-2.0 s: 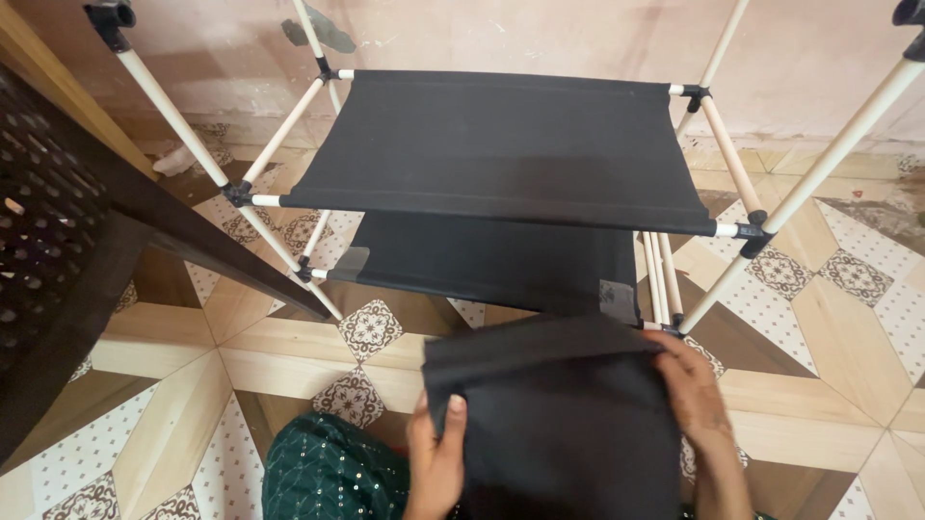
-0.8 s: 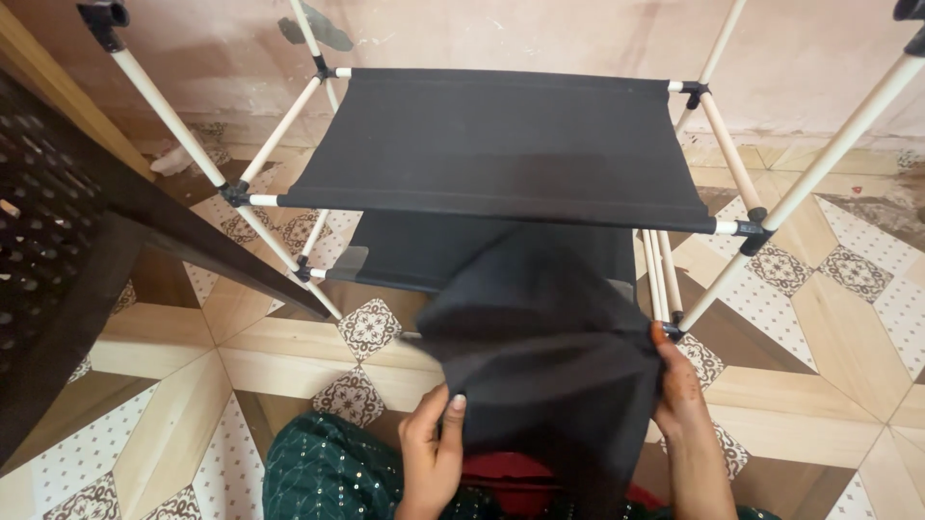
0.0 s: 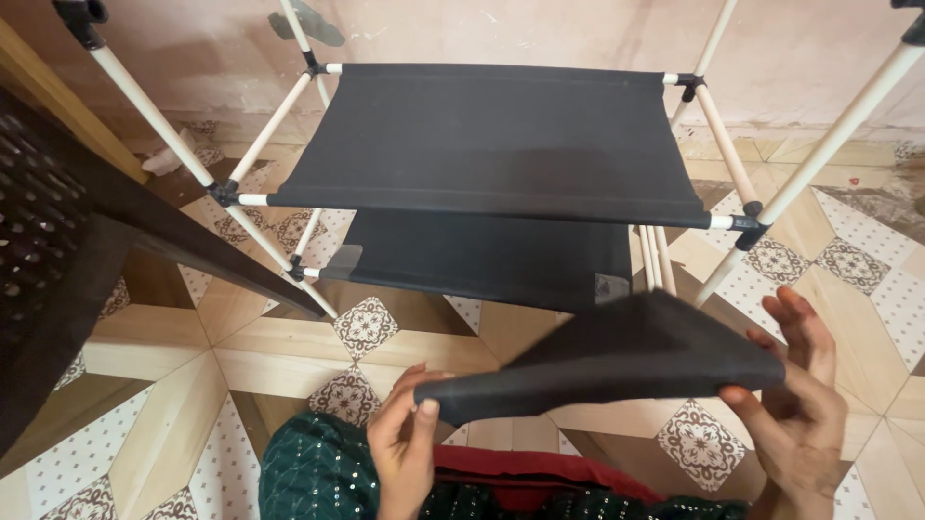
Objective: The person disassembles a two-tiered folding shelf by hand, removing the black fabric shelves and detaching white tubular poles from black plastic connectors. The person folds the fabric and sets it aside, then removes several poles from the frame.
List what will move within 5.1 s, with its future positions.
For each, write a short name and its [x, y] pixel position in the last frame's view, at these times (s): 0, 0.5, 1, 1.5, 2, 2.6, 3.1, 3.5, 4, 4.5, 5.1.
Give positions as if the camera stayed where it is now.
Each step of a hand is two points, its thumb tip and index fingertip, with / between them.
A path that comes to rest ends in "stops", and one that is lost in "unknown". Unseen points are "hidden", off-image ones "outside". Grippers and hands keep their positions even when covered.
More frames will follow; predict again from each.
black fabric shelf panel: [614, 364] [673, 410] [720, 367] [750, 339] [734, 332] stops
left hand: [432, 396]/[441, 379] [538, 398]/[514, 353] [562, 455]/[549, 383] [571, 462]/[551, 383] [571, 461]/[551, 381] [571, 461]/[551, 382] [577, 414]/[570, 383] [719, 236]/[721, 211] [869, 89]/[846, 58] [758, 76]/[806, 36] outside
right hand: [712, 389]/[735, 349] [794, 386]/[828, 356] unknown

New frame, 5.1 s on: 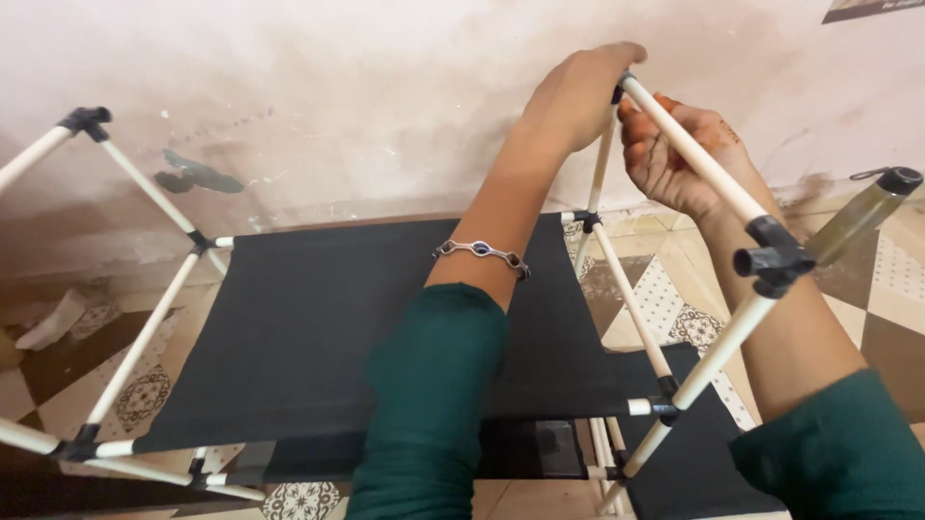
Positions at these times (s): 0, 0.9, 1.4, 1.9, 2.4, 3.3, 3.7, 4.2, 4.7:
white tubular pole: [691, 150] [693, 158] [709, 160] [679, 146] [678, 149] [675, 151] [679, 151] [672, 144] [666, 152]
left hand: [611, 82]/[636, 48] [611, 79]/[615, 80] [662, 84]/[696, 60] [706, 207]/[743, 222] [712, 204]/[717, 212] [717, 208]/[713, 207] [712, 207]/[714, 206] [699, 192]/[721, 206] [700, 203]/[708, 202]
right hand: [661, 93]/[628, 110] [648, 81]/[633, 102] [707, 95]/[655, 137] [810, 226]/[712, 249] [800, 233]/[771, 272] [791, 234]/[766, 255] [803, 235]/[775, 254] [780, 224]/[754, 245] [771, 227]/[738, 259]

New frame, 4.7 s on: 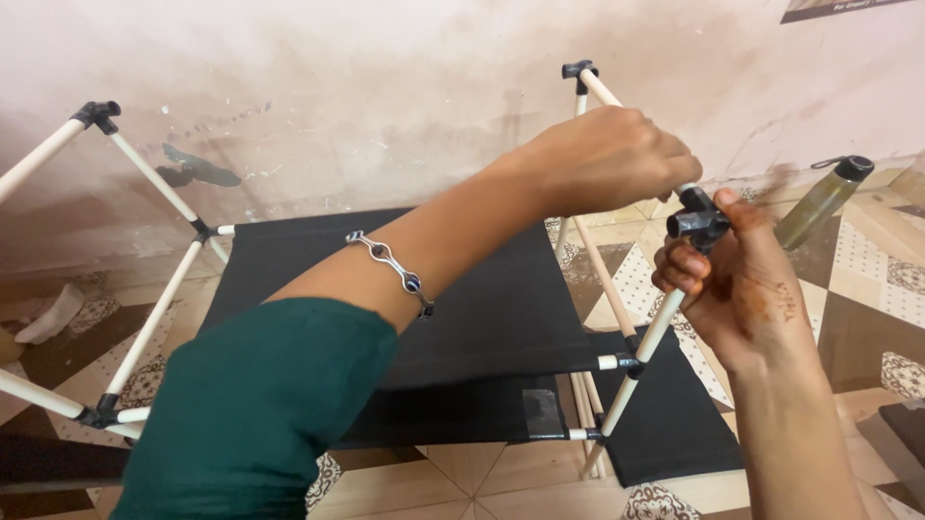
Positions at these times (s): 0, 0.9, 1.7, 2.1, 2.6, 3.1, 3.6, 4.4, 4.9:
white tubular pole: [634, 129] [637, 122] [635, 133] [637, 132] [632, 134] [631, 135] [623, 139] [620, 140] [617, 116]
left hand: [665, 173]/[672, 172] [673, 173]/[682, 177] [674, 179]/[684, 171] [674, 184]/[701, 158] [664, 186]/[691, 157] [666, 190]/[696, 159] [664, 178]/[687, 172] [663, 181]/[691, 179] [662, 168]/[664, 166]
right hand: [724, 190]/[699, 222] [729, 185]/[707, 213] [734, 184]/[711, 215] [740, 182]/[692, 241] [732, 190]/[707, 242] [730, 193]/[711, 226] [732, 197]/[715, 229] [729, 194]/[716, 247] [728, 196]/[719, 247]

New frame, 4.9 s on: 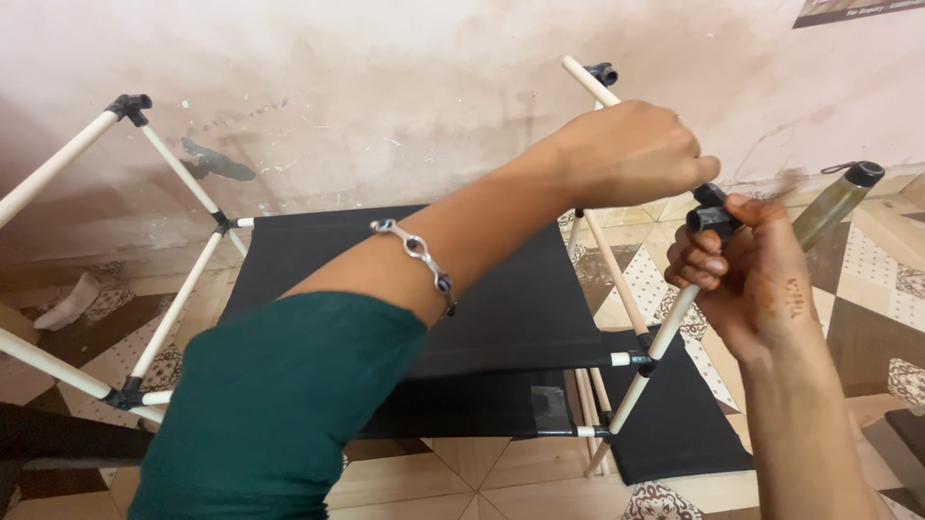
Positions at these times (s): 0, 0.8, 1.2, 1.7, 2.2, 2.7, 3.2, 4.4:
white tubular pole: [629, 120] [619, 166] [578, 291] [575, 513] [539, 511] [522, 463] stops
left hand: [670, 171]/[672, 169] [629, 169]/[640, 167] [616, 473]/[626, 463] outside outside outside/[526, 513] outside/[525, 516] outside/[487, 495]
right hand: [732, 197]/[723, 246] [751, 202]/[705, 251] [716, 359]/[688, 353] [591, 499]/[597, 475] [590, 488]/[594, 470] [584, 488]/[588, 472] [584, 480]/[598, 475] [593, 486]/[600, 475]

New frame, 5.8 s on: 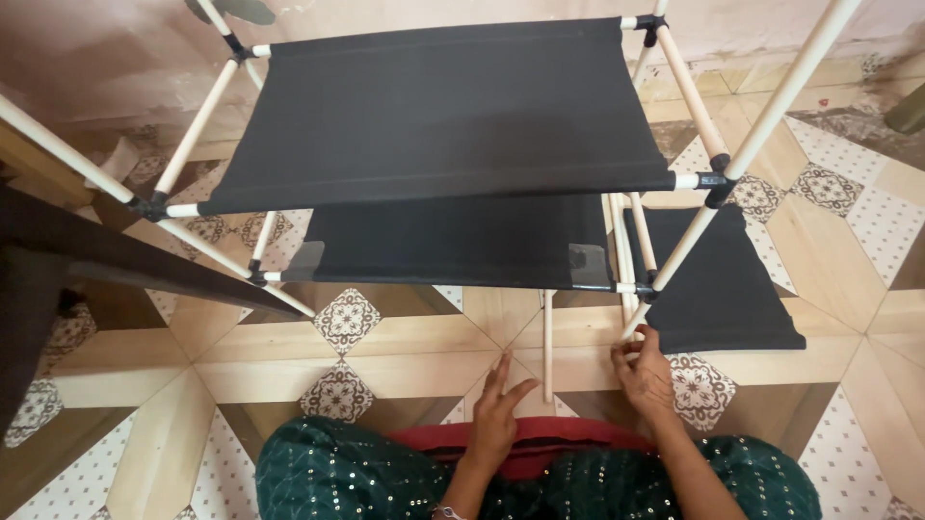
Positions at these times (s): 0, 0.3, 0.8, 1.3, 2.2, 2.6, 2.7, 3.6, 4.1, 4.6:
two-tier shelf frame with black fabric: [441, 150] [441, 150] [455, 156] [458, 159] [442, 145] stops
left hand: [505, 402]/[535, 378] [464, 358]/[486, 331] [453, 299]/[452, 276] [453, 294]/[454, 277] [241, 241]/[237, 216] outside outside outside outside outside
right hand: [614, 348]/[637, 329] [623, 337]/[623, 331] [625, 338]/[624, 338] [630, 334]/[635, 334] [578, 321]/[588, 313] [266, 200]/[263, 189] [183, 168]/[172, 150] [98, 163]/[64, 145] [94, 169]/[76, 157] [116, 169]/[56, 103]

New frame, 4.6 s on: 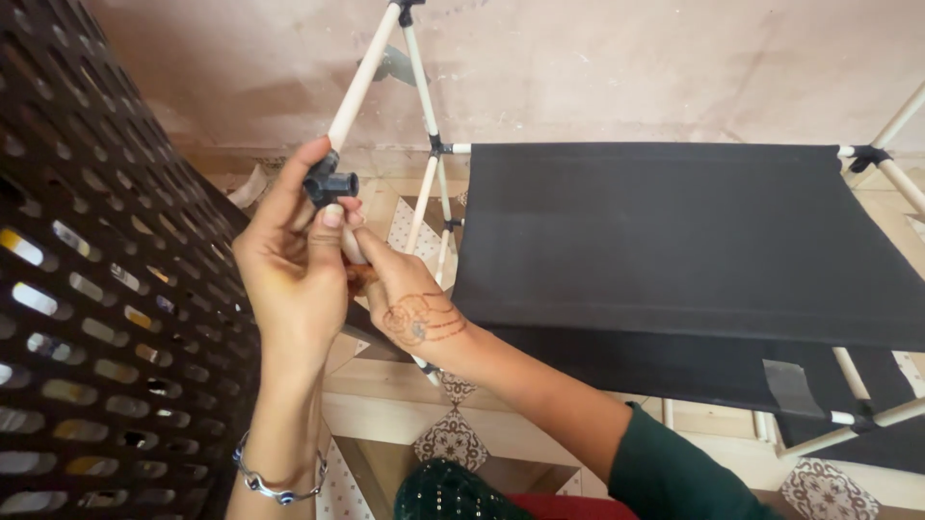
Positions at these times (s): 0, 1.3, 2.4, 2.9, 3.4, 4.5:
white tubular pole: [364, 75] [364, 75] [364, 75] [383, 107] [365, 137] [364, 133]
left hand: [341, 204]/[322, 147] [342, 208]/[359, 199] [271, 192]/[275, 168] outside [396, 34]/[416, 59] [397, 55]/[401, 67]
right hand: [378, 275]/[347, 218] [377, 275]/[355, 255] [420, 131]/[386, 150] outside [393, 13]/[385, 21] [389, 11]/[391, 30]

